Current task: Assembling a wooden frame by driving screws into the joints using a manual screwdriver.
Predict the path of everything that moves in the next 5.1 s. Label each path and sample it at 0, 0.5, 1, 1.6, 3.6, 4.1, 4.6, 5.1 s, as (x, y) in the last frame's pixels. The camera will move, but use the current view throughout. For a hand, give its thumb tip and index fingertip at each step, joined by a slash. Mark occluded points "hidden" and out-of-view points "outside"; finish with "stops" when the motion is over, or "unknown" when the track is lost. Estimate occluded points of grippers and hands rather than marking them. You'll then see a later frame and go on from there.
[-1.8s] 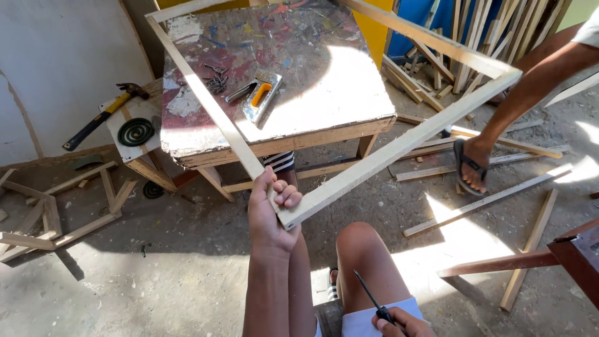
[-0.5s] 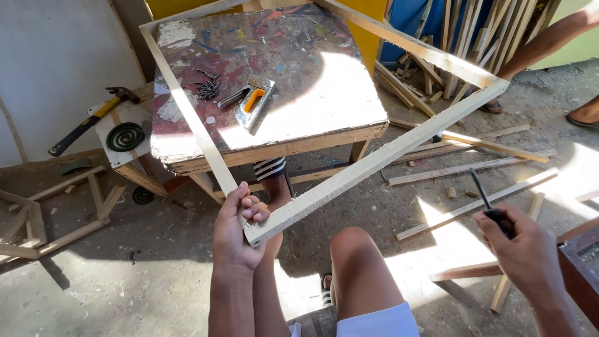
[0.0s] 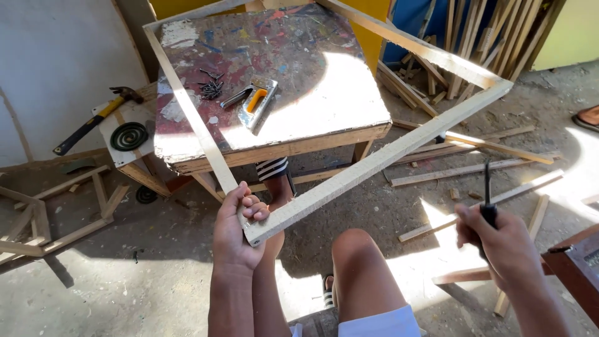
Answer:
rectangular wooden frame: (307, 94) (305, 98) (301, 104) (296, 101) (342, 154) (339, 134) (291, 142) (208, 167)
black-handled screwdriver: (488, 210) (393, 190) (379, 206) (404, 210) hidden (490, 248) (484, 145) (406, 106)
left hand: (245, 183)/(242, 195) (255, 191)/(256, 201) (216, 147)/(215, 161) (231, 132)/(225, 138) (189, 153)/(175, 161) (142, 147)/(140, 161) (88, 246)/(94, 252) (243, 165)/(247, 175)
right hand: (459, 211)/(460, 227) (393, 165)/(393, 187) (377, 181)/(379, 199) (392, 189)/(395, 195) (473, 266)/(461, 260) (483, 224)/(478, 240) (468, 134)/(467, 142) (397, 95)/(398, 102)

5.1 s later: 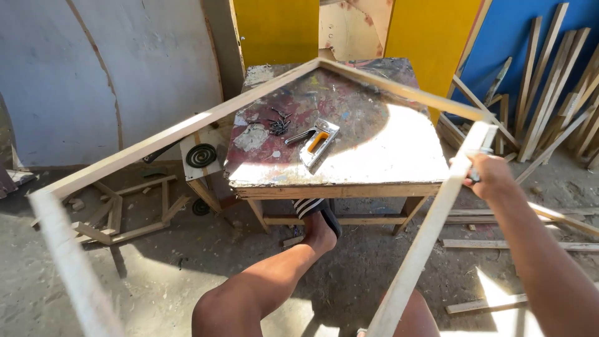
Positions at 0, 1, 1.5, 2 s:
rectangular wooden frame: (271, 197) (315, 193) (319, 192) (329, 195)
black-handled screwdriver: (477, 168) hidden hidden outside
left hand: (305, 201)/(304, 210) (312, 214)/(307, 219) (293, 332)/(288, 318) outside/(307, 336)

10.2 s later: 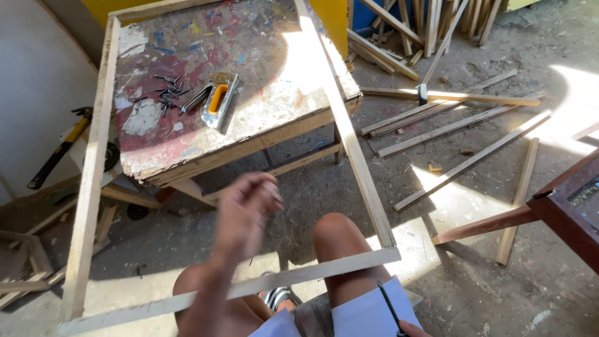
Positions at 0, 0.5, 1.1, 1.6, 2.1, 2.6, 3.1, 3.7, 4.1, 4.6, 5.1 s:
rectangular wooden frame: (220, 150) (220, 150) (220, 150) (220, 150) (220, 150) (220, 150) (222, 152) (224, 151) (223, 151) (225, 146) (214, 108)
black-handled screwdriver: hidden hidden (411, 327) (413, 327) (411, 325) (417, 327) (417, 310) (417, 308) (417, 308) (430, 299) (480, 276)
small black screw: hidden (322, 269) (372, 272) (400, 274) (401, 270) (400, 269) (399, 268) (399, 266) (399, 266) (411, 254) (453, 209)
left hand: (265, 187)/(272, 181) (324, 275)/(327, 263) (402, 293)/(400, 285) (406, 283)/(410, 286) (408, 279)/(411, 283) (382, 255)/(385, 258) (370, 211)/(373, 219) (365, 203)/(369, 209) (363, 203)/(369, 208) (378, 194)/(384, 200) (376, 135)/(400, 142)

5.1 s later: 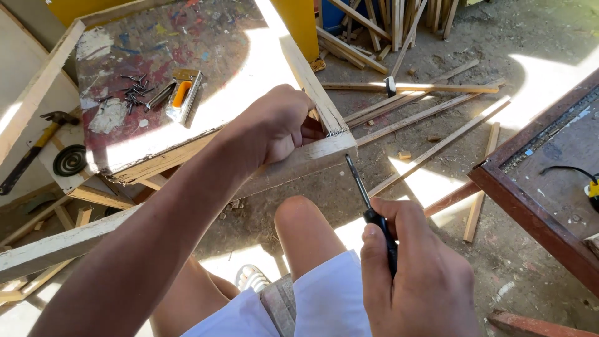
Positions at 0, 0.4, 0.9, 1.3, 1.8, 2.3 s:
rectangular wooden frame: (168, 98) (170, 98) (177, 119) (179, 121) stops
black-handled screwdriver: (372, 213) (375, 209) (362, 236) (368, 235) (365, 233) (365, 238)
small black screw: (348, 159) (350, 154) (351, 188) (352, 192) (351, 189) (344, 195)
small black screw: hidden hidden (313, 127) (316, 134) (314, 134) (309, 139)
left hand: (307, 111)/(328, 115) (309, 102)/(328, 111) (318, 133)/(322, 144) (318, 143)/(323, 152) (317, 140)/(319, 152) (313, 144)/(316, 157)
right hand: (375, 230)/(377, 210) (379, 225)/(378, 202) (364, 247)/(367, 231) (374, 245)/(373, 233) (371, 244)/(369, 232) (375, 245)/(371, 239)

